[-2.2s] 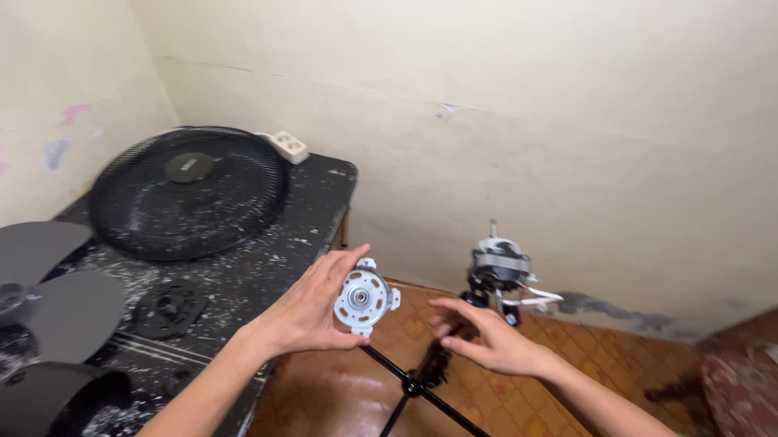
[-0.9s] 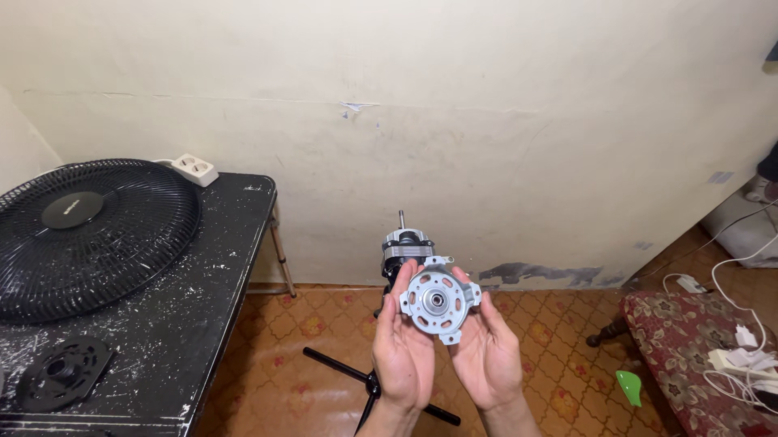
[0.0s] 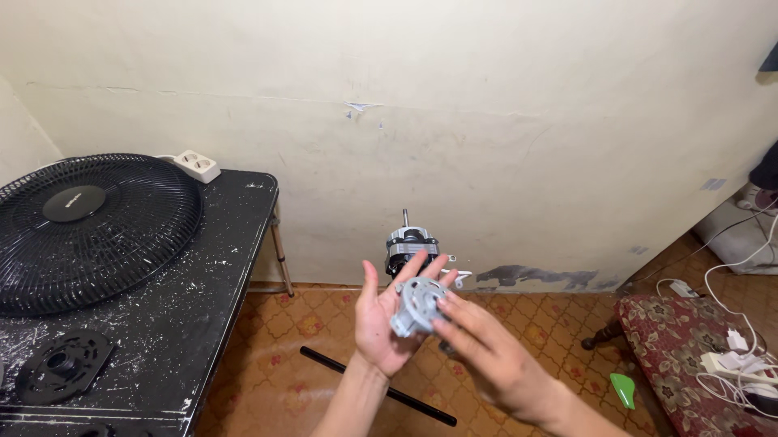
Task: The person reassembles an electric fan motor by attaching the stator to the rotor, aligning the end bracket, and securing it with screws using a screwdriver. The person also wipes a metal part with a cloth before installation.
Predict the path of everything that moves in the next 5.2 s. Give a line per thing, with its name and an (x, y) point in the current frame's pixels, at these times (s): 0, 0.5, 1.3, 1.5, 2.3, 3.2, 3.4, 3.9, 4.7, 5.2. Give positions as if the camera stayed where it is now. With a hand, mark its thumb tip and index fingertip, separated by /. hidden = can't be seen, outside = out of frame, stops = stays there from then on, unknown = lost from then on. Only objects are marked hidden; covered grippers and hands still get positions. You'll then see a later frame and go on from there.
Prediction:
round silver motor end bracket: (419, 306) (433, 317) (451, 281) (442, 275) (436, 263) (294, 290) (248, 314) (130, 377) (233, 316) (416, 280)
green and white checked cloth: hidden hidden hidden hidden hidden outside outside outside outside (327, 280)
left hand: (361, 261)/(428, 247) (399, 252)/(461, 243) (402, 268)/(434, 253) (411, 275)/(429, 257) (387, 271)/(391, 244) outside outside outside outside (332, 309)/(318, 286)
right hand: (460, 345)/(438, 321) (446, 347)/(432, 346) (486, 306)/(479, 276) (484, 292)/(457, 274) (482, 270)/(453, 258) (340, 275)/(296, 273) (298, 293)/(250, 293) (178, 345)/(132, 352) (280, 293)/(234, 294) (467, 286)/(426, 269)

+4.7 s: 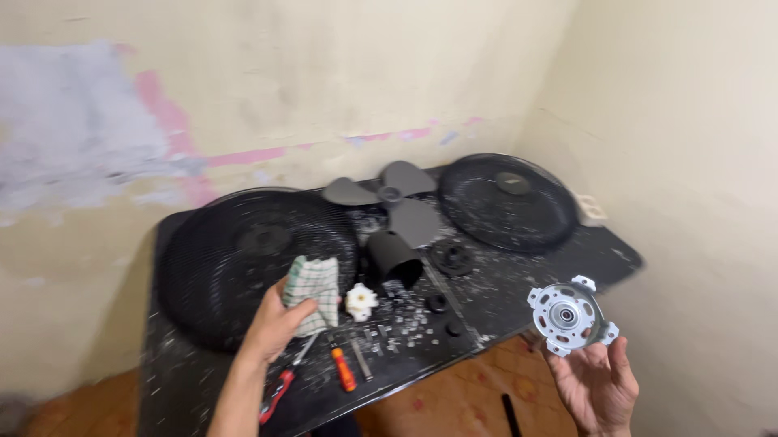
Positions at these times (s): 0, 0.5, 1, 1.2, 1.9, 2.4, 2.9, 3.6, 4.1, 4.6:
round silver motor end bracket: (568, 316) outside outside outside outside outside outside outside outside outside
green and white checked cloth: (312, 293) (708, 366) outside outside outside outside outside (573, 273) (467, 266) (484, 269)
left hand: (317, 302)/(323, 279) (690, 388)/(684, 363) outside outside (770, 405)/outside (754, 435)/outside outside (553, 295)/(574, 280) (462, 282)/(462, 268) (602, 325)/(605, 318)
right hand: (624, 336)/(576, 305) outside outside outside outside outside outside outside outside outside

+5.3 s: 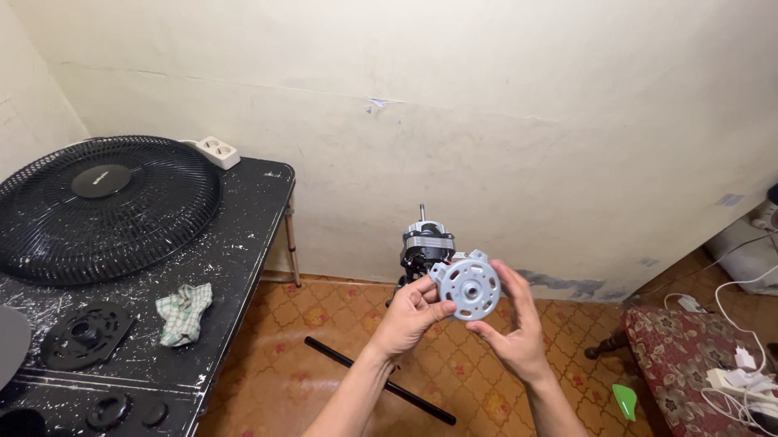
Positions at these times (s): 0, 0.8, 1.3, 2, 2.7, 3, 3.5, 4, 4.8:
round silver motor end bracket: (469, 289) (457, 318) (439, 323) (434, 281) (431, 278) (433, 276) (440, 268) (447, 262) (469, 250)
fan motor with shaft and wires: (428, 242) (428, 242) (428, 242) (428, 242) (428, 242) (428, 242) (436, 240) (435, 242) (449, 246)
left hand: (454, 305)/(458, 270) (438, 330)/(443, 271) (410, 326)/(426, 302) (421, 293)/(411, 258) (417, 287)/(409, 258) (424, 278)/(402, 226) (436, 281)/(427, 222) (449, 275)/(424, 227) (443, 280)/(420, 206)
right hand: (464, 325)/(499, 264) (460, 350)/(477, 293) (443, 339)/(459, 311) (444, 292)/(457, 269) (441, 289)/(450, 266) (440, 291)/(454, 262) (446, 283)/(459, 254) (434, 300)/(471, 257) (467, 275)/(475, 231)

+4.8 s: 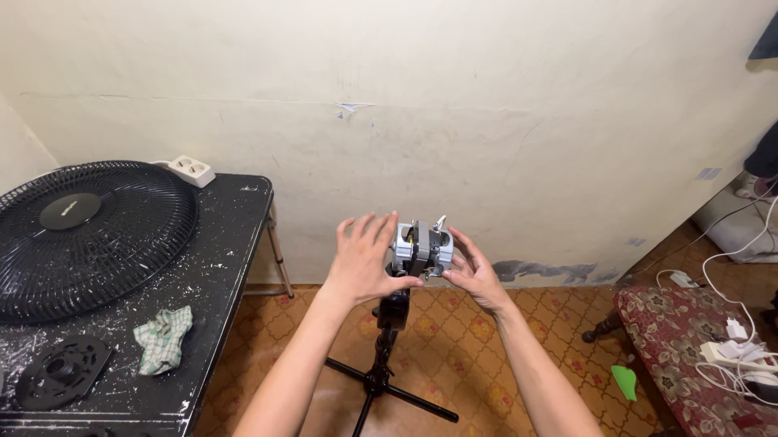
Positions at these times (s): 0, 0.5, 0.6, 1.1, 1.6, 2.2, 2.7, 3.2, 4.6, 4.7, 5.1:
round silver motor end bracket: (444, 250) (440, 252) (441, 252) (441, 254) (437, 255) (408, 262) (392, 274) (390, 270) (381, 257) (382, 258) (389, 253)
fan motor with shaft and wires: (422, 248) (418, 246) (420, 246) (419, 249) (418, 249) (401, 242) (394, 249) (397, 244) (403, 244) (403, 243) (406, 236)
left hand: (419, 283)/(388, 211) (428, 273)/(392, 224) (428, 274)/(393, 225) (429, 279)/(395, 228) (423, 278)/(393, 227) (417, 278)/(392, 220) (391, 287)/(402, 246) (393, 274)/(377, 227) (393, 262)/(373, 235) (397, 263)/(373, 233) (414, 263)/(373, 229)
right hand: (445, 275)/(450, 229) (444, 278)/(445, 231) (444, 277)/(445, 229) (441, 279)/(443, 232) (436, 281)/(441, 233) (417, 291)/(429, 254) (429, 272)/(426, 263) (414, 278)/(422, 268) (397, 291)/(403, 285) (401, 288)/(407, 286) (413, 293)/(431, 245)

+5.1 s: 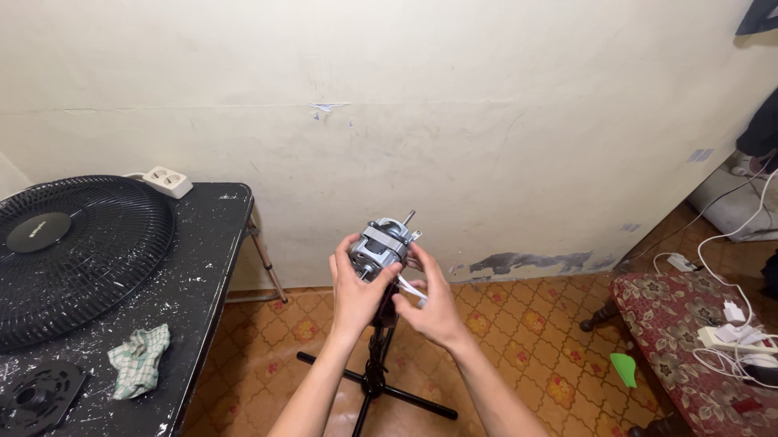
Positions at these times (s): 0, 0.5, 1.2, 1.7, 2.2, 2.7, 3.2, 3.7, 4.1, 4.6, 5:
round silver motor end bracket: (372, 259) (391, 262) (404, 266) (405, 261) (416, 257) (423, 267) (425, 261) stops
fan motor with shaft and wires: (384, 242) (393, 241) (396, 247) (395, 246) (401, 252) (408, 262) (409, 257) stops
left hand: (397, 267)/(354, 234) (397, 274)/(367, 232) (401, 281)/(382, 234) (404, 280)/(387, 238) (393, 282)/(386, 226) (396, 297)/(400, 234) (407, 297)/(398, 224) (410, 295)/(395, 223) (410, 291)/(397, 228) (415, 292)/(397, 221) (410, 290)/(398, 230)
right hand: (399, 298)/(415, 248) (405, 277)/(422, 233) (428, 274)/(440, 243) (381, 289)/(420, 246) (404, 283)/(418, 234) (415, 296)/(415, 243) (417, 292)/(408, 235) (417, 290)/(402, 234) (413, 293)/(401, 238) (416, 296)/(404, 240) (416, 292)/(415, 234)

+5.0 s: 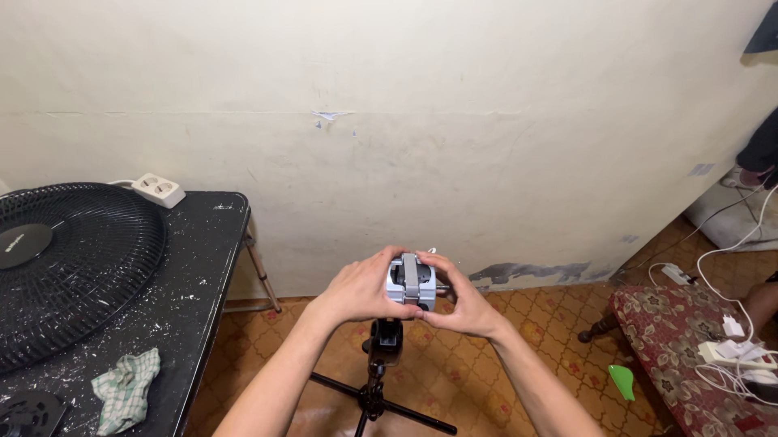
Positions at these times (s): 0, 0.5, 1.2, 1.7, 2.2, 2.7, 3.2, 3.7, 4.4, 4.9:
round silver motor end bracket: (427, 284) (428, 286) (427, 285) (425, 280) (421, 279) (422, 279) (420, 287) (403, 293) (396, 296) (387, 293)
fan motor with shaft and wires: (411, 279) (412, 282) (412, 281) (410, 277) (405, 277) (407, 276) (407, 280) (399, 276) (392, 271) (382, 275)
black fan stand with cross base: (372, 397) (372, 397) (372, 397) (372, 397) (372, 397) (372, 397) (372, 397) (372, 397) outside outside
left hand: (417, 317)/(403, 252) (411, 318)/(400, 249) (405, 331)/(397, 241) (403, 316)/(402, 245) (400, 318)/(398, 253) (401, 320)/(398, 250) (413, 334)/(405, 251) (396, 326)/(363, 264) (426, 335)/(393, 306) (393, 286)/(370, 258)
right hand: (422, 318)/(421, 257) (423, 328)/(422, 251) (413, 316)/(406, 246) (410, 316)/(412, 241) (416, 309)/(419, 254) (419, 317)/(418, 256) (426, 306)/(408, 241) (415, 313)/(402, 252) (406, 302)/(401, 250) (396, 306)/(387, 258)

